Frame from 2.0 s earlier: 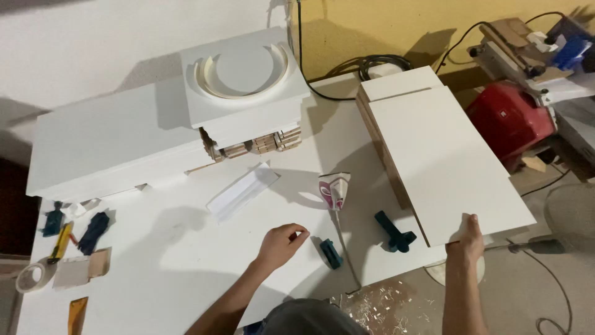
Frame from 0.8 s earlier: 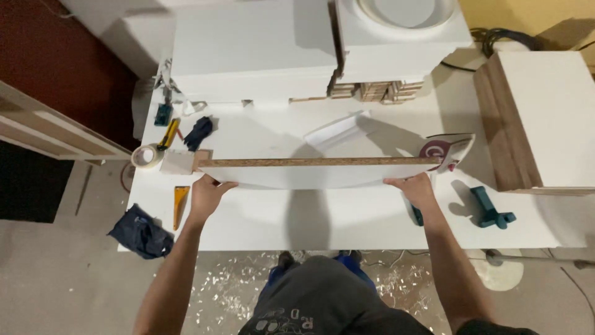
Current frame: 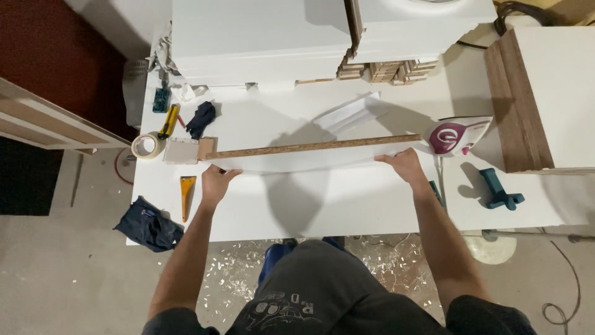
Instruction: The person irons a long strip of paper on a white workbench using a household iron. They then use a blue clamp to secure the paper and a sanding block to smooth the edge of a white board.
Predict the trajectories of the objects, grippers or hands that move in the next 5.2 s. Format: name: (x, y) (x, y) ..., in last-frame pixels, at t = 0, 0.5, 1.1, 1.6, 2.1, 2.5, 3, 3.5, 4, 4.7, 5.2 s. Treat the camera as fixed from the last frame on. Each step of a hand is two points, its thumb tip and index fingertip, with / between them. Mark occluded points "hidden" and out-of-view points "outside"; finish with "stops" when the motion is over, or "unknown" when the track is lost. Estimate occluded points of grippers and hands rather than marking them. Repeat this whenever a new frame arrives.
left hand: (238, 174)/(227, 169) (238, 175)/(225, 166) (241, 168)/(219, 158) (249, 177)/(231, 178) (376, 264)/(409, 282) (400, 282)/(415, 288) (418, 294)/(438, 297) (380, 252)/(394, 252) (286, 228)/(285, 229) (441, 281)/(457, 284) (420, 271)/(449, 277)
right hand: (376, 160)/(393, 167) (379, 165)/(386, 155) (390, 151)/(412, 125) (331, 152)/(327, 137) (324, 149)/(323, 141) (324, 154)/(324, 145) (322, 154)/(322, 145) (328, 155)/(329, 145) (345, 150)/(345, 139) (343, 149)/(349, 141) (348, 154)/(352, 142)

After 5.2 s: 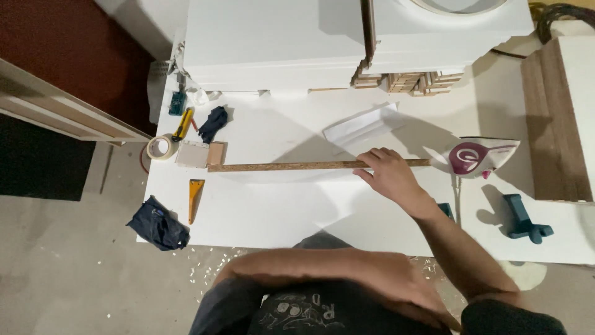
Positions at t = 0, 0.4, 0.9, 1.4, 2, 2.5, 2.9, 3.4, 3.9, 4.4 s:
folded printed paper sheet: (362, 124) (362, 124) (362, 124) (362, 124) (362, 124) (362, 124) (363, 110) (385, 166) (325, 219) (313, 217)
left hand: (420, 313)/(452, 326) (230, 178)/(228, 173) unknown
right hand: (355, 171)/(361, 160) (401, 163)/(408, 150) (410, 159)/(418, 145) (412, 159)/(420, 144) (454, 132)/(443, 132) (388, 147)/(376, 138) (391, 126)/(388, 118) (400, 210)/(390, 217) (345, 215)/(344, 215) (427, 72)/(420, 71)

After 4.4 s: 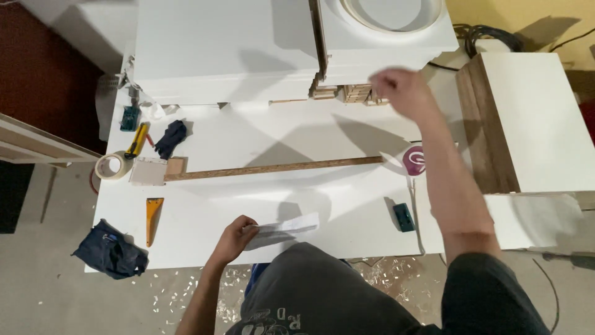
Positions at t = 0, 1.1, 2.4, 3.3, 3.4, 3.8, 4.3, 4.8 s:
white chipboard panel: (276, 173) (276, 173) (276, 173) (277, 182) (286, 184) (284, 177) (286, 169) (282, 174)
folded printed paper sheet: (283, 230) (257, 260) (208, 270) (155, 301) (155, 298) (152, 301) (165, 300) (191, 295)
white edge banding strip: hidden (423, 39) (243, 224) (201, 261) (201, 257) (198, 258) (203, 255) (221, 255)
left hand: (258, 229)/(256, 227) (256, 235)/(258, 225) (177, 242)/(185, 237) (169, 248)/(180, 253) (171, 244)/(180, 250) (177, 245)/(189, 242) (182, 252)/(192, 246) (196, 250)/(206, 242)
right hand: (378, 89)/(372, 88) (417, 26)/(408, 24) (302, 223)/(302, 220) (325, 180)/(332, 171) (334, 183)/(344, 175) (304, 179)/(312, 167) (287, 175)/(296, 164) (285, 178)/(293, 167)

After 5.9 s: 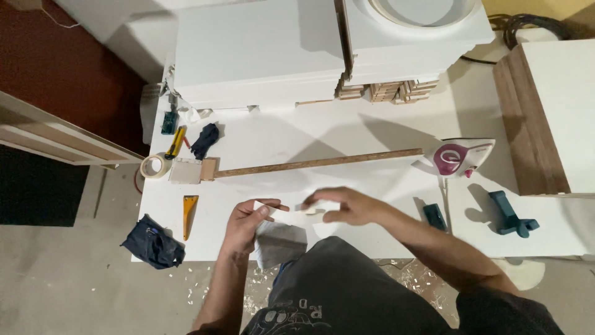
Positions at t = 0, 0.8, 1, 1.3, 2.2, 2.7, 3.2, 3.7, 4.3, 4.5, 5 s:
folded printed paper sheet: (280, 244) (224, 234) (217, 222) (218, 223) (219, 222) (205, 215) (323, 160) (316, 163) (329, 163) (342, 158) (373, 155)
white edge banding strip: (294, 214) (310, 182) (312, 164) (310, 164) (314, 162) (317, 162) (396, 154) (391, 154) (248, 171) (256, 168) (280, 166)
left hand: (268, 208)/(277, 201) (210, 188)/(209, 185) (205, 175)/(205, 173) (212, 173)/(210, 170) (215, 172)/(213, 168) (217, 173)/(213, 160) (252, 113)/(252, 111) (259, 133)/(258, 132) (324, 166)/(327, 166) (338, 164)/(340, 163) (371, 160)/(374, 159)
right hand: (318, 219)/(310, 201) (414, 177)/(413, 176) (423, 154)/(421, 149) (419, 148)/(418, 143) (421, 149)/(419, 145) (421, 149)/(419, 146) (420, 148)/(419, 145) (419, 148)/(418, 145) (418, 149)/(419, 144) (420, 149)/(421, 144) (428, 150)/(428, 141)

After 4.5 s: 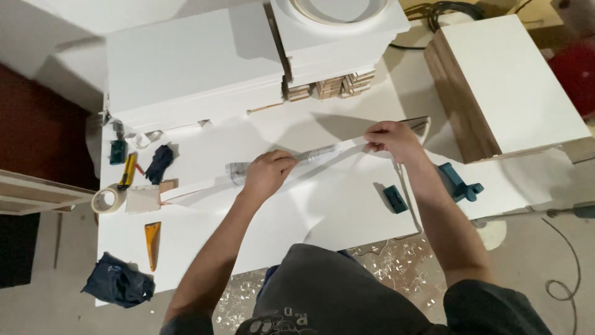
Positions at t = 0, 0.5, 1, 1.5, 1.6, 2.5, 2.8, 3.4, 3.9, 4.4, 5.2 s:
folded printed paper sheet: (296, 159) (330, 149) (332, 148) (308, 155) (307, 157) (303, 161) (333, 148) (350, 138) (344, 139) (336, 140) (301, 153)
white edge banding strip: (212, 183) (236, 177) (242, 174) (206, 185) (189, 188) (195, 189) (246, 173) (253, 171) (249, 170) (246, 169) (199, 182)
purple and white iron: (417, 130) (417, 130) (417, 130) (417, 130) (417, 130) (417, 130) (417, 130) (409, 137) (424, 125) (394, 124) (328, 144)
left hand: (293, 165)/(295, 164) (324, 156)/(326, 155) (322, 157)/(325, 154) (267, 174)/(269, 170) (249, 179)/(252, 176) (260, 181)/(259, 177) (317, 159)/(319, 155) (313, 157)/(314, 157) (316, 156)/(317, 156) (318, 155)/(318, 156) (259, 173)/(261, 171)
right hand: (367, 138)/(368, 133) (373, 138)/(372, 130) (355, 148)/(354, 144) (355, 149)/(356, 147) (356, 148)/(357, 147) (355, 152)/(354, 147) (355, 153)/(353, 145) (399, 156)/(407, 148) (421, 119)/(440, 119) (378, 119)/(395, 110) (311, 137)/(329, 128)

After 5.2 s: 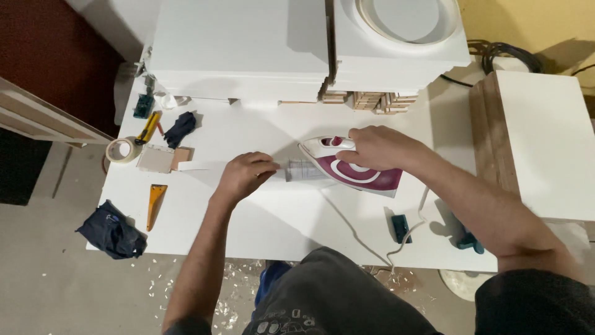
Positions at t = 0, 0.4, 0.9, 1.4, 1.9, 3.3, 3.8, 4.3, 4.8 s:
folded printed paper sheet: (305, 171) (305, 171) (305, 171) (305, 171) (305, 171) (305, 171) (305, 171) (302, 172) (262, 175)
white edge banding strip: (214, 166) (207, 167) (274, 167) (275, 167) (278, 166) (273, 164) (274, 165) (238, 164) (238, 164)
purple and white iron: (353, 166) (324, 166) (407, 168) (403, 166) (354, 164) (421, 168) (370, 167) (342, 170) (292, 172)
left hand: (274, 172)/(276, 170) (268, 171)/(269, 171) (269, 171)/(270, 172) (268, 170)/(269, 171) (267, 171)/(268, 171) (265, 170)/(267, 170) (266, 168)/(265, 171) (294, 179)/(290, 178) (254, 178)/(253, 178)
right hand: (338, 154)/(358, 149) (311, 154)/(332, 148) (394, 156)/(415, 153) (387, 152)/(409, 152) (341, 152)/(362, 146) (406, 155)/(427, 153) (358, 156)/(377, 150) (329, 158)/(351, 150) (278, 160)/(304, 152)

